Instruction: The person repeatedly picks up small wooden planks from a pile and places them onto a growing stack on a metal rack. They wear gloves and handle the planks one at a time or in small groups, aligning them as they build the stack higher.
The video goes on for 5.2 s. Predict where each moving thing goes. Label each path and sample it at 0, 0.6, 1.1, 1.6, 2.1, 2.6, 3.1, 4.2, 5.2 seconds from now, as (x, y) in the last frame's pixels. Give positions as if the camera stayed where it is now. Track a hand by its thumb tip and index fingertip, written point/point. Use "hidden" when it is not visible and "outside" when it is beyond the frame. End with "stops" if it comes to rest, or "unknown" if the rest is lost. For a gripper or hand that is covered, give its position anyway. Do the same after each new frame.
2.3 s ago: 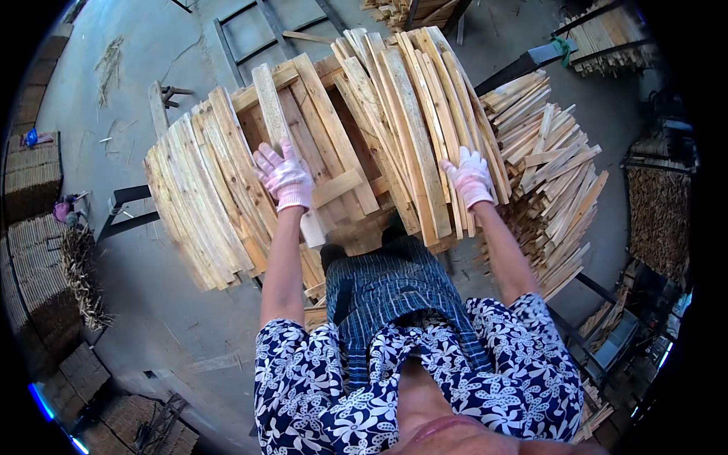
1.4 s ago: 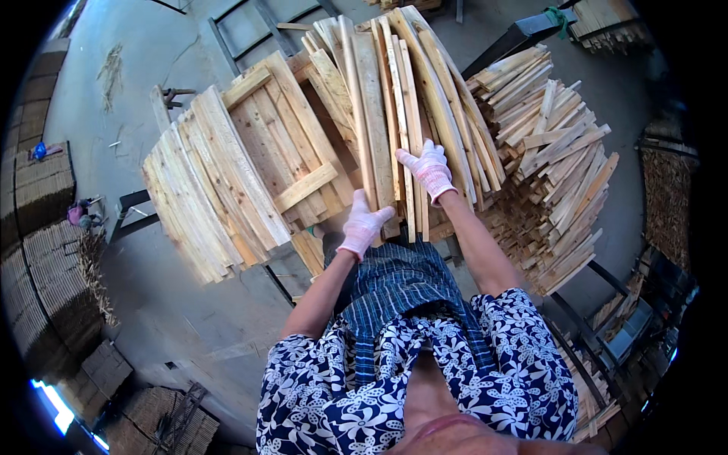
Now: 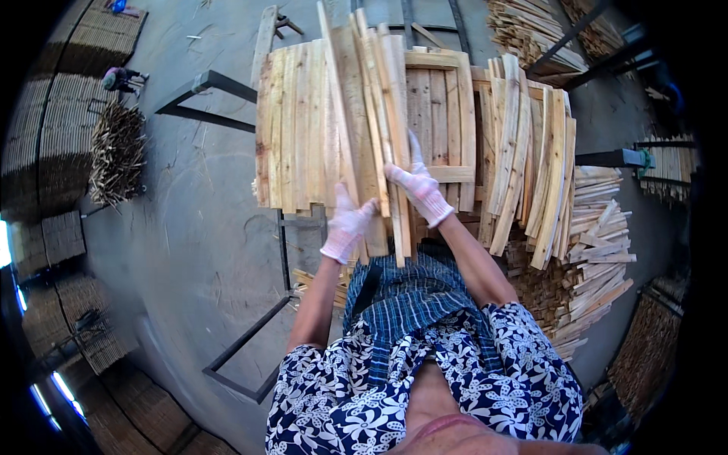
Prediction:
bunch of wooden planks: (370, 131) (363, 125) (348, 126) (336, 134) (339, 132) (386, 128) (422, 123) (402, 116) (402, 116)
pair of narrow wooden slats: (338, 108) (298, 126) (299, 128) (292, 151) (302, 156) (321, 150) (384, 118) (342, 120) (356, 119)
few thin wooden strips: hidden hidden hidden hidden (336, 146) (378, 150) (441, 131) (470, 129) (520, 145)
left hand: (375, 199)/(351, 179) (324, 204)/(303, 186) (325, 208)/(306, 194) (313, 212)/(301, 196) (327, 224)/(320, 203) (345, 215)/(339, 191) (412, 195)/(389, 166) (365, 132)/(341, 119) (366, 140)/(352, 114)
right hand: (387, 167)/(408, 131) (430, 129)/(451, 109) (367, 137)/(373, 112) (340, 144)/(346, 114) (321, 178)/(352, 133) (372, 185)/(399, 140) (432, 144)/(453, 123) (460, 158)/(483, 135) (500, 190)/(518, 179)

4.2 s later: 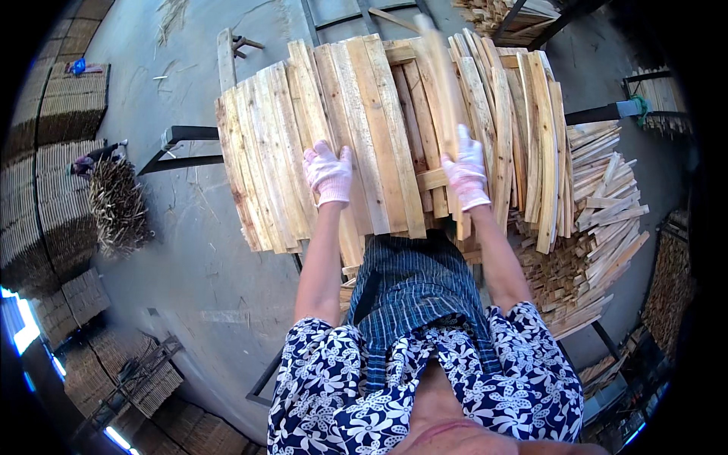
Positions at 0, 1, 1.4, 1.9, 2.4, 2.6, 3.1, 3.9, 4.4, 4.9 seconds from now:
pair of narrow wooden slats: (321, 148) (333, 145) (333, 145) (328, 147) (348, 151) stops
few thin wooden strips: (448, 125) (502, 128) (506, 119) stops
long narrow wooden slat: hidden (550, 149) (550, 149) (554, 148) (571, 180) (569, 168) (576, 171) (588, 154) (566, 148) (578, 157)
left hand: (347, 152)/(321, 144) (349, 160)/(330, 139) (346, 158)/(324, 137) (342, 157)/(322, 138) (401, 166)/(395, 145) (507, 244)/(508, 235) (520, 256)/(516, 249) (466, 222)/(443, 203) (487, 229)/(481, 208) (466, 218)/(459, 200)
right hand: (445, 156)/(463, 127) (491, 176)/(507, 162) (482, 162)/(499, 143) (542, 174)/(556, 167) (566, 197)/(576, 183) (564, 201)/(575, 187) (570, 206)/(579, 191) (583, 174)/(589, 162) (555, 161)/(563, 140) (571, 162)/(575, 143)

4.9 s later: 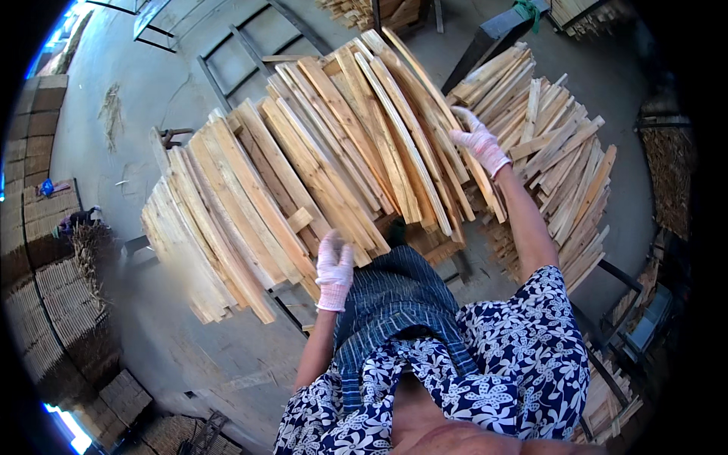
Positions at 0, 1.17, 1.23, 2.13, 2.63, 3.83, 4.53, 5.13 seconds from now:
pair of narrow wooden slats: (210, 241) (210, 241) (210, 241) (210, 241) (210, 241) (210, 241) (210, 241) (202, 219)
long narrow wooden slat: (453, 123) (449, 144) (449, 144) (449, 144) (449, 144) hidden hidden hidden
flat tan wooden plank: (324, 182) (351, 176) (349, 179) (312, 155) (324, 152) (317, 139) (300, 154) hidden
yellowish wooden slats: hidden (603, 202) (603, 202) (582, 192) (579, 192) (594, 193) (286, 148) (273, 176)
left hand: (348, 246)/(336, 231) (375, 209)/(375, 210) (376, 212)/(374, 214) (351, 195)/(339, 189) (360, 197)/(345, 186) (363, 197)/(346, 184) (343, 204)/(309, 181) (222, 209)/(196, 205)
right hand: (449, 132)/(450, 109) (412, 176)/(412, 159) (451, 178)/(453, 163) (547, 219)/(559, 226) (553, 212)/(553, 224) (563, 208)/(571, 214) (350, 230)/(345, 195) (285, 179)/(295, 149)

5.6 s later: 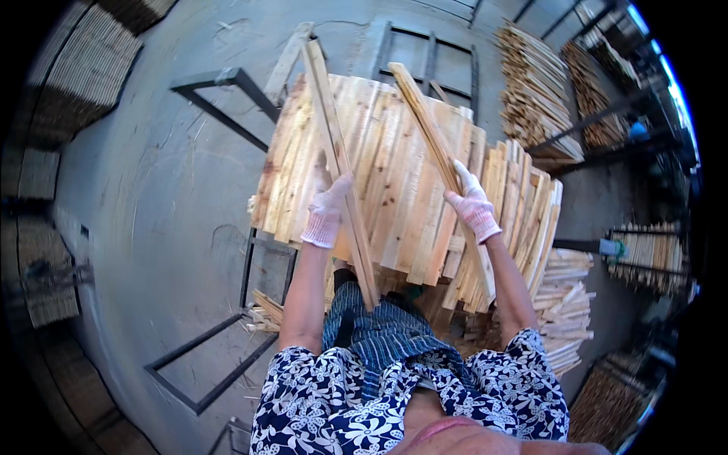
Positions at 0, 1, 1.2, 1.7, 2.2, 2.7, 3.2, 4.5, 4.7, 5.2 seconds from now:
pair of narrow wooden slats: (340, 171) (329, 266) (326, 267) (317, 277) (337, 278) (350, 269) (340, 266) (365, 226) stops
yellowish wooden slats: (447, 171) (374, 99) (371, 94) (396, 103) stops
left hand: (354, 180)/(344, 162) (335, 268)/(338, 254) (334, 267)/(341, 256) (336, 269)/(345, 267) (341, 266)/(350, 264) (351, 260)/(358, 256) (345, 256)/(354, 253) (444, 275)/(452, 251) (498, 271)/(493, 243) (501, 267)/(499, 234)
right hand: (446, 193)/(456, 161) (418, 122)/(399, 102) (416, 115)/(397, 98) (462, 168)/(469, 146) (456, 199)/(468, 193) (455, 204)/(470, 195) (427, 248)/(432, 220) (517, 252)/(529, 241) (525, 261)/(540, 256) (543, 234)/(547, 230)

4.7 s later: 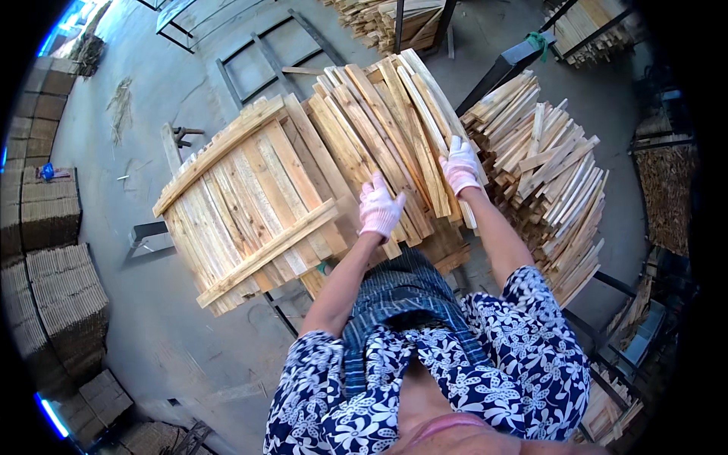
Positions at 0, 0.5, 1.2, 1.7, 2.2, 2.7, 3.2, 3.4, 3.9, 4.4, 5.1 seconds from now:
bundle of mixed wooden planks: (423, 131) (423, 127) (404, 132) (395, 145) (332, 164) (217, 219) (213, 221) (205, 227) (210, 220) (196, 227) (219, 215)
left hand: (404, 197)/(377, 176) (414, 187)/(380, 162) (413, 151)/(380, 151) (405, 156)/(393, 153) (353, 177)/(330, 165) (220, 236)/(208, 236) (219, 257)/(191, 252) (204, 259)/(186, 251) (199, 228)/(192, 223) (200, 215)/(195, 206) (253, 213)/(235, 201)
right hand: (443, 156)/(456, 136) (439, 114)/(446, 105) (418, 115)/(428, 115) (405, 131)/(396, 134) (340, 158)/(339, 142) (227, 193)/(249, 165) (256, 197)/(251, 166) (250, 193)/(239, 164) (216, 230)/(210, 205) (232, 216)/(225, 190) (262, 195)/(256, 166)

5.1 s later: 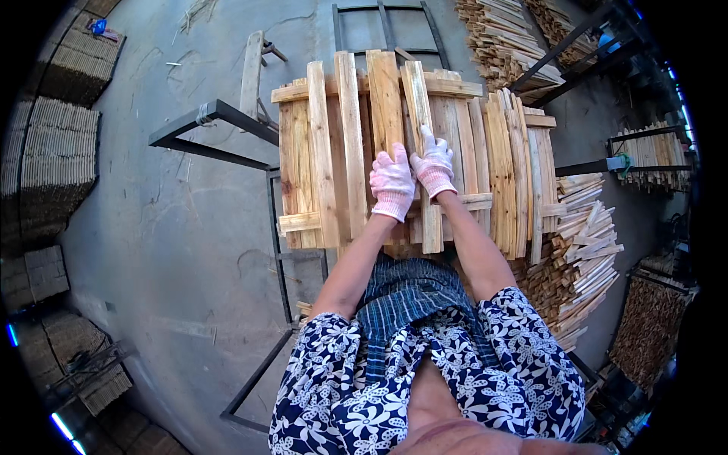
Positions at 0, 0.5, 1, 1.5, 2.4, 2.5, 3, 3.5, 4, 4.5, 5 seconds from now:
bundle of mixed wooden planks: (381, 148) (370, 143) (327, 161) (327, 160) (274, 171) stops
bundle of tan wooden planks: (512, 173) (512, 173) (512, 173) (512, 173) (512, 173) (490, 172) (480, 161) (487, 166) (504, 160) outside (409, 84)
left hand: (404, 166)/(393, 145) (334, 150)/(317, 147) (307, 160)/(291, 159) (302, 163)/(279, 165) (474, 214)/(466, 185) (497, 212)/(481, 182) (488, 193)/(452, 173) (496, 182)/(457, 176) (515, 184)/(484, 166) (448, 124)/(378, 51) (406, 153)/(372, 101)
right hand: (415, 156)/(426, 128) (392, 131)/(412, 106) (336, 157)/(355, 123) (362, 153)/(372, 124) (518, 210)/(530, 211) (512, 216)/(524, 215) (501, 173)/(508, 165) (508, 166)/(494, 163) (523, 172)/(511, 156) (465, 134)/(450, 74) (403, 166)/(392, 128)

